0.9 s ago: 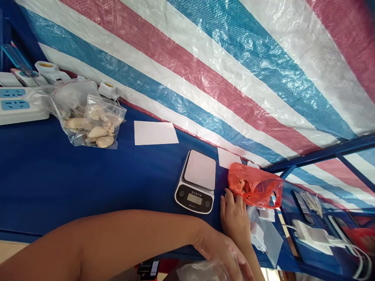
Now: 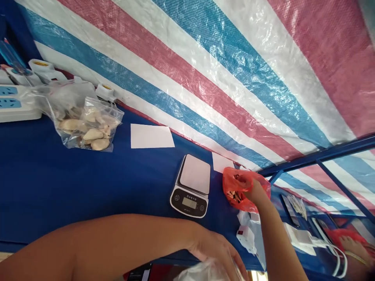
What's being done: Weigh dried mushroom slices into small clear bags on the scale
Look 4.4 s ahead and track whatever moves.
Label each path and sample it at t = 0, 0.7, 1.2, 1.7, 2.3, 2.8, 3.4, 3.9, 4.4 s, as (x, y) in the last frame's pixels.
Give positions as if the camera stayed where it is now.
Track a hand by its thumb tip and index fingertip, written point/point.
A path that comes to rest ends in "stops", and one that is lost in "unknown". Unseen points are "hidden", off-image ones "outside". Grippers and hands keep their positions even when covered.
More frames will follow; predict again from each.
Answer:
small clear zip bag: (205, 273) (208, 278) (207, 279) (210, 278) (219, 279) (218, 277) (218, 279) outside (216, 273)
handful of dried mushroom slices: hidden hidden hidden (257, 191) (272, 245) (258, 262) (268, 264) (259, 256) (264, 268)
left hand: outside outside outside outside/(243, 266) outside/(248, 265) outside outside/(247, 271) outside/(249, 273) (235, 258)/(245, 253)
right hand: (239, 184)/(237, 184) (236, 191)/(237, 193) (235, 188)/(235, 190) (246, 185)/(250, 188) (255, 232)/(267, 233) (241, 252)/(247, 249) (246, 250)/(253, 248) (240, 243)/(246, 240) (240, 256)/(243, 256)

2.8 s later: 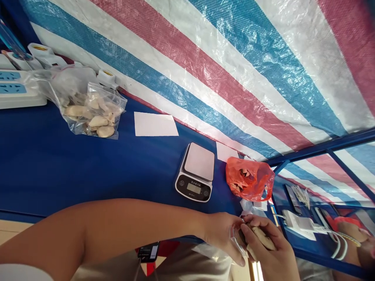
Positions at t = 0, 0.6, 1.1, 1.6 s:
handful of dried mushroom slices: (258, 238) (267, 240) (259, 233) (264, 243)
left hand: outside/(254, 254) outside/(247, 246) outside/(248, 247) (236, 234)/(246, 230)
right hand: (242, 230)/(248, 227) (247, 228)/(253, 227) (241, 222)/(247, 220) (241, 233)/(244, 233)

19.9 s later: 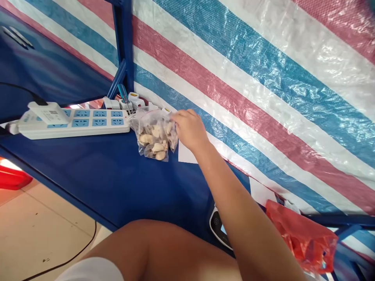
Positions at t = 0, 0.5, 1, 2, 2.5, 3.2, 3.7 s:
white plug adapter: outside outside outside (282, 276) (261, 202) stops
empty clear zip bag: outside outside outside outside outside outside (306, 271)
right hand: (183, 127)/(173, 125) (281, 215)/(274, 206) outside outside/(287, 280) (272, 247)/(279, 247) (283, 265)/(286, 261) (299, 280)/(299, 278)

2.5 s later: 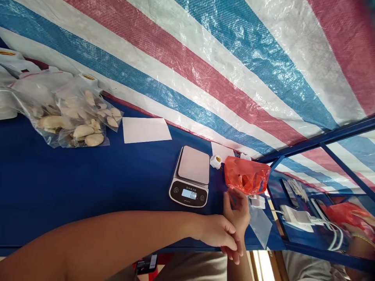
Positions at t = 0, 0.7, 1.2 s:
empty clear zip bag: (261, 226) (261, 226) (246, 199)
left hand: (236, 253)/(239, 254) (233, 246)/(237, 244) (234, 242)/(237, 241)
right hand: (225, 191)/(232, 189) (235, 200)/(239, 196) (244, 205)/(245, 203)

